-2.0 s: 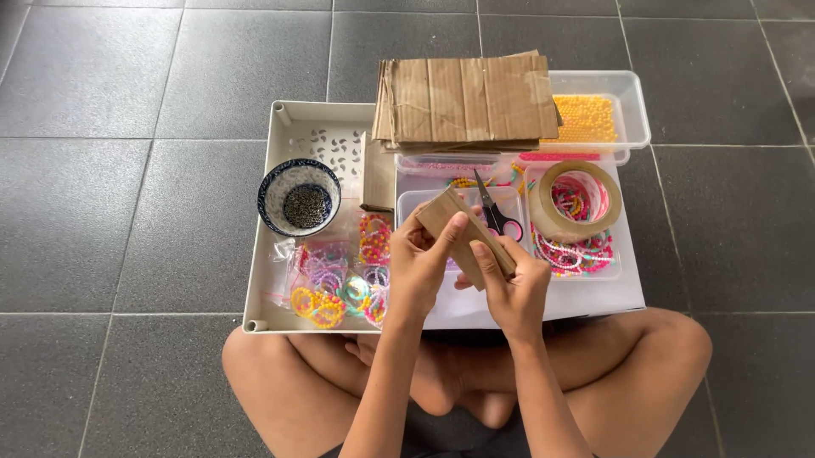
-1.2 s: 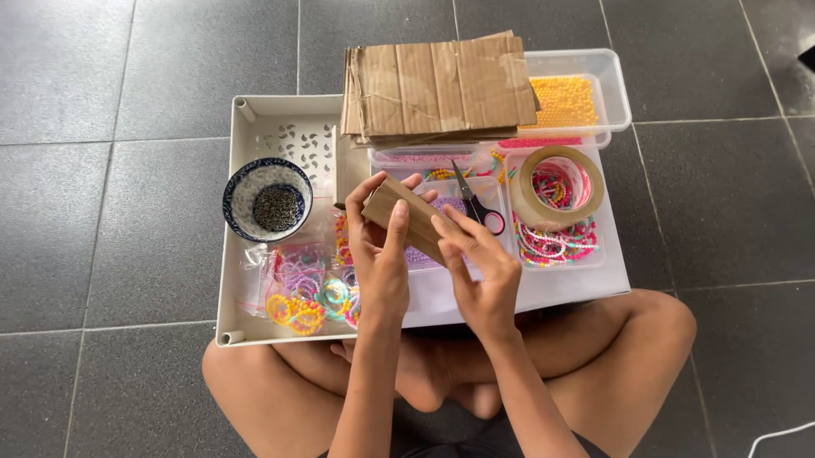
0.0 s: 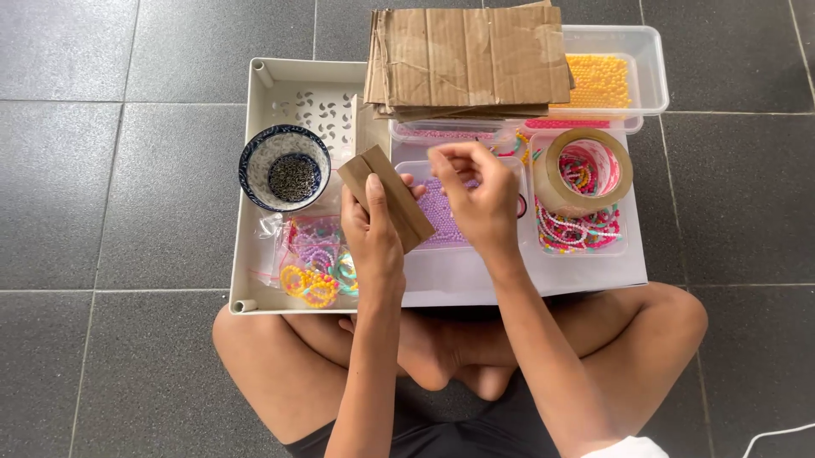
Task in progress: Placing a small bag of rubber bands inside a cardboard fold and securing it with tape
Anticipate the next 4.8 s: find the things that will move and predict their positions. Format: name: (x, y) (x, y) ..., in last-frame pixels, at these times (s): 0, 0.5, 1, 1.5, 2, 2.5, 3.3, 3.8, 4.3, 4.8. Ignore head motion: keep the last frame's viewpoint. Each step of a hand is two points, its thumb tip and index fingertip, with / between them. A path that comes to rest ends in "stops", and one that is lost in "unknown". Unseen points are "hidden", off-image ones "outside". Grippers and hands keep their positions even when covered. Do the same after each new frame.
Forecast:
small folded brown cardboard packet: (387, 198) (390, 206) (400, 207) (408, 201) (430, 197) stops
strip of clear tape: hidden (400, 131) (405, 120) (454, 167) (458, 211) (451, 205) (445, 193) stops
left hand: (369, 178)/(379, 172) (381, 185)/(388, 182) (392, 186)/(397, 178) (394, 179)/(402, 167) (423, 174)/(429, 165) (426, 179)/(429, 166) (427, 176)/(431, 162) (429, 181)/(427, 165) (419, 182)/(418, 161) (405, 183)/(407, 160)
right hand: (431, 154)/(436, 150) (410, 131)/(410, 136) (392, 132)/(398, 137) (480, 152)/(485, 162) (458, 198)/(462, 200) (459, 216)/(477, 210) (448, 209)/(458, 197) (448, 202)/(457, 194) (439, 205)/(455, 198) (437, 202)/(454, 196)

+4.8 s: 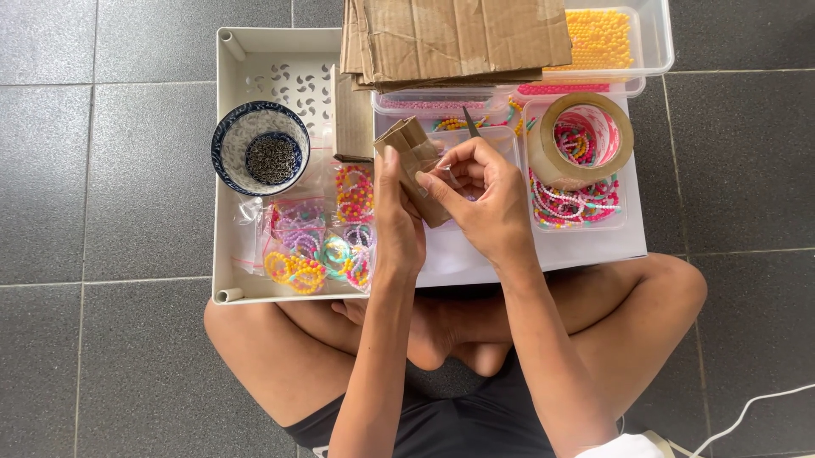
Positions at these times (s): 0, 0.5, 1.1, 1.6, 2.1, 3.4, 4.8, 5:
left hand: (387, 157)/(390, 130) (415, 157)/(406, 134) (405, 156)/(413, 143) (400, 155)/(412, 140) (405, 152)/(417, 134) (423, 148)/(430, 126) (376, 143)/(397, 142) (393, 138)/(413, 141)
right hand: (423, 178)/(442, 171) (425, 178)/(441, 169) (431, 180)/(443, 169) (439, 188)/(457, 171) (438, 191)/(469, 183) (441, 196)/(483, 124) (430, 203)/(459, 149) (429, 210)/(442, 157)

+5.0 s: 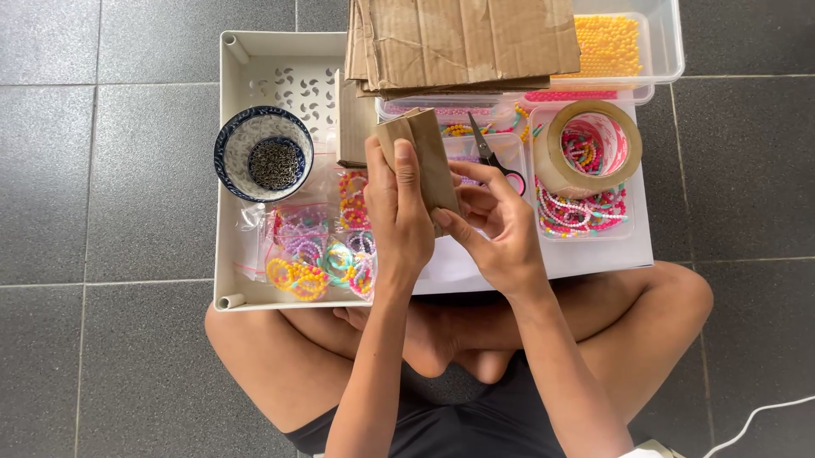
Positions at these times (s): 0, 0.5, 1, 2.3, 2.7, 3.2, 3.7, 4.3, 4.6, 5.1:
small folded brown cardboard packet: (419, 172) (426, 184) (403, 184) (424, 196) (429, 200) (430, 200) (433, 199) stops
left hand: (401, 144)/(420, 147) (402, 153)/(429, 164) (367, 148)/(398, 146) (412, 164)/(429, 159) (415, 171)/(427, 163) (414, 174)/(426, 164) (419, 170)/(428, 162) (419, 169)/(430, 158) (425, 168)/(434, 160) (427, 169)/(436, 163)
right hand: (436, 216)/(450, 162) (433, 234)/(481, 136) (434, 220)/(400, 175) (447, 236)/(499, 140) (440, 243)/(511, 147) (442, 223)/(512, 130) (448, 204)/(507, 112) (443, 175)/(504, 91) (448, 162)/(510, 84) (448, 211)/(460, 178)

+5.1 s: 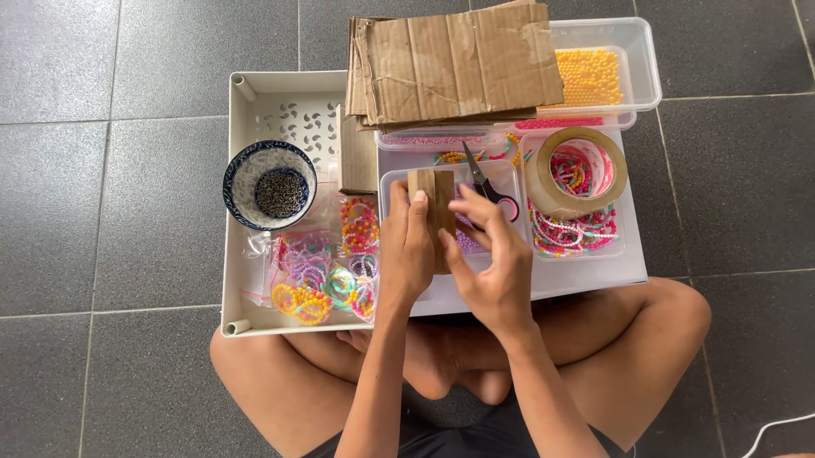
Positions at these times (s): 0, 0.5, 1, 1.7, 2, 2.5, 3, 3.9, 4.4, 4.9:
right hand: (440, 233)/(450, 203) (437, 258)/(446, 259) (436, 255)/(446, 256) (435, 236)/(445, 241) (436, 228)/(446, 232) (439, 220)/(448, 222) (439, 208)/(447, 212) (445, 197)/(451, 199) (444, 195)/(450, 197) (442, 231)/(453, 238)

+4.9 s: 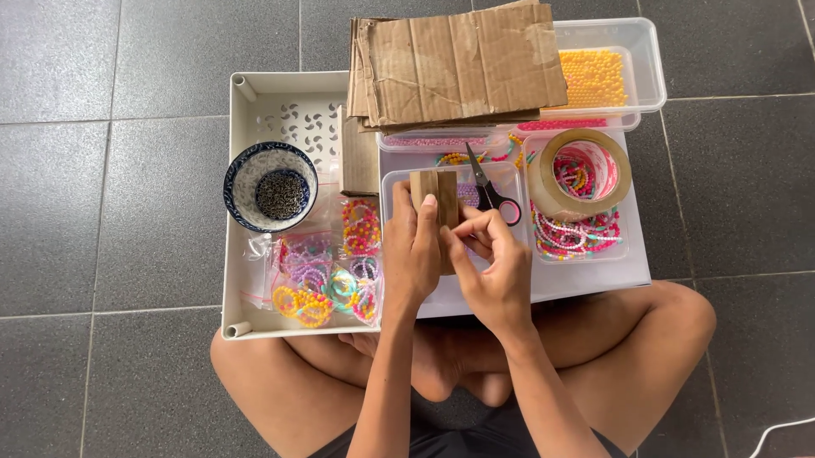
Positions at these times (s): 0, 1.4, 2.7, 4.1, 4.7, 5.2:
left hand: (429, 199)/(431, 194) (427, 197)/(429, 189) (410, 198)/(421, 185) stops
right hand: (444, 233)/(456, 239) (440, 264)/(462, 226) (436, 237)/(464, 219) (434, 201)/(462, 184) (433, 192)/(460, 175) (433, 187)/(462, 167)

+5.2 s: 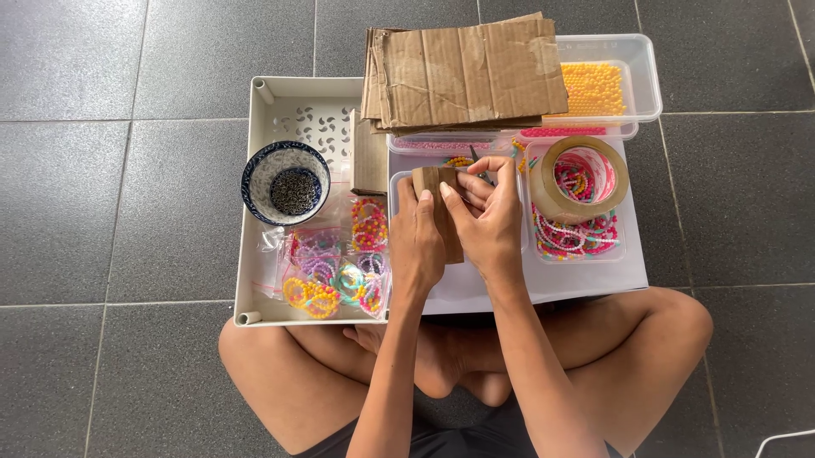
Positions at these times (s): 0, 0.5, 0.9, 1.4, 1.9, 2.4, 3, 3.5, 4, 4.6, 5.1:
left hand: (425, 194)/(431, 183) (432, 197)/(435, 185) (425, 195)/(430, 186) (418, 195)/(427, 181) (420, 199)/(423, 178) (419, 200)/(422, 176) (421, 201)/(423, 180) (416, 192)/(424, 176) (432, 187)/(420, 177) (431, 195)/(423, 177) (444, 193)/(425, 177)
right hand: (443, 188)/(470, 171) (445, 204)/(465, 188) (457, 240)/(447, 233) (448, 239)/(435, 223) (445, 234)/(431, 209) (444, 225)/(430, 201) (440, 210)/(428, 188) (449, 216)/(440, 181) (448, 227)/(436, 189) (442, 218)/(442, 172) (449, 224)/(446, 173)

